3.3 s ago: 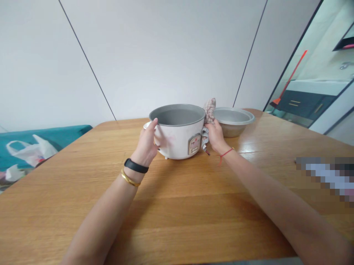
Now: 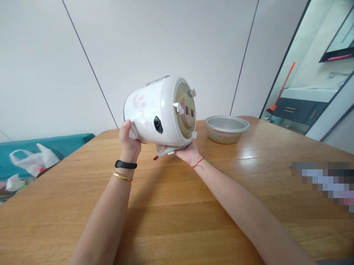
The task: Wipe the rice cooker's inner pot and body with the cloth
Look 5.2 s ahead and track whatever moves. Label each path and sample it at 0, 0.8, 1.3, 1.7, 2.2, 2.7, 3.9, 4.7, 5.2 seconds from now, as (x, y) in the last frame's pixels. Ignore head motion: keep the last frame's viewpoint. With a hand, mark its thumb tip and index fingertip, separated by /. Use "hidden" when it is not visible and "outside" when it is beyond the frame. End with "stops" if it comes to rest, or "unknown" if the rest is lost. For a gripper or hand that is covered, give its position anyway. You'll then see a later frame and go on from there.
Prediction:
white rice cooker body: (159, 112) (172, 138) (167, 137) (178, 139) (179, 138) (181, 137) (181, 140) stops
metal inner pot: (226, 128) (226, 128) (226, 128) (226, 128) (226, 128) (226, 128) hidden (179, 109) (180, 121)
patterned cloth: (168, 149) (189, 130) (202, 117) (209, 120) (203, 139) (170, 155) (228, 169) stops
left hand: (128, 119)/(133, 119) (133, 124)/(137, 127) (136, 117)/(141, 127) (146, 125)/(161, 125) unknown

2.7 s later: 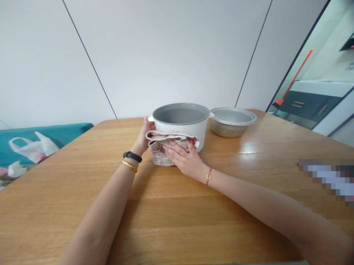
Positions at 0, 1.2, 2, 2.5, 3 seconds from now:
metal inner pot: (232, 121) hidden (181, 97) (182, 110) (183, 111)
patterned cloth: (169, 147) (231, 164) stops
left hand: (145, 114)/(160, 119) (178, 133)/(167, 123) (180, 133)/(146, 106) (179, 132)/(151, 104) (180, 132)/(155, 107)

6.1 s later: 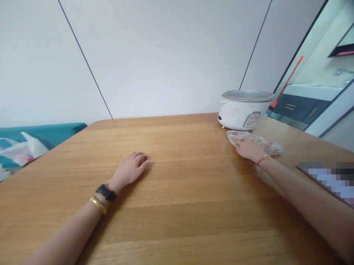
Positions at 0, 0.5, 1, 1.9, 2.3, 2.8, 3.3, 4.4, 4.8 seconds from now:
left hand: (149, 160)/(147, 158) (144, 156)/(143, 152) (141, 155)/(139, 149) (140, 155)/(135, 145) (140, 152)/(135, 146) (139, 154)/(135, 147) (140, 154)/(138, 151) stops

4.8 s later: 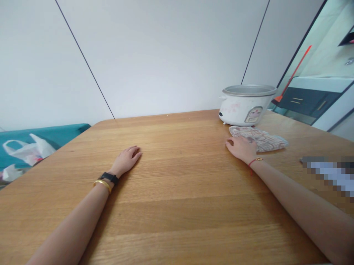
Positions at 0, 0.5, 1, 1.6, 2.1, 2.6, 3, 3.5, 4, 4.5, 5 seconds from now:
left hand: (141, 153)/(139, 149) (141, 153)/(139, 150) (141, 153)/(139, 149) (141, 152)/(139, 150) (141, 152)/(139, 150) (141, 152)/(139, 150) (141, 152)/(134, 140) (141, 153)/(137, 146) (141, 153)/(139, 149) stops

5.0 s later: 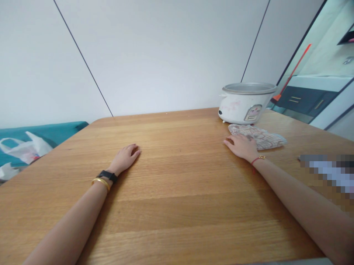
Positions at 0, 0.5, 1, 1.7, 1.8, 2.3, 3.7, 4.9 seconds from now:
patterned cloth: (258, 137) (258, 137) (263, 140) (263, 139) (265, 140) (268, 143) stops
right hand: (225, 140)/(226, 140) (225, 140)/(226, 140) (237, 135)/(237, 141) (237, 138)/(242, 137) (235, 138)/(242, 138) (232, 139)/(238, 135) (224, 141)/(221, 139) (224, 141)/(222, 137)

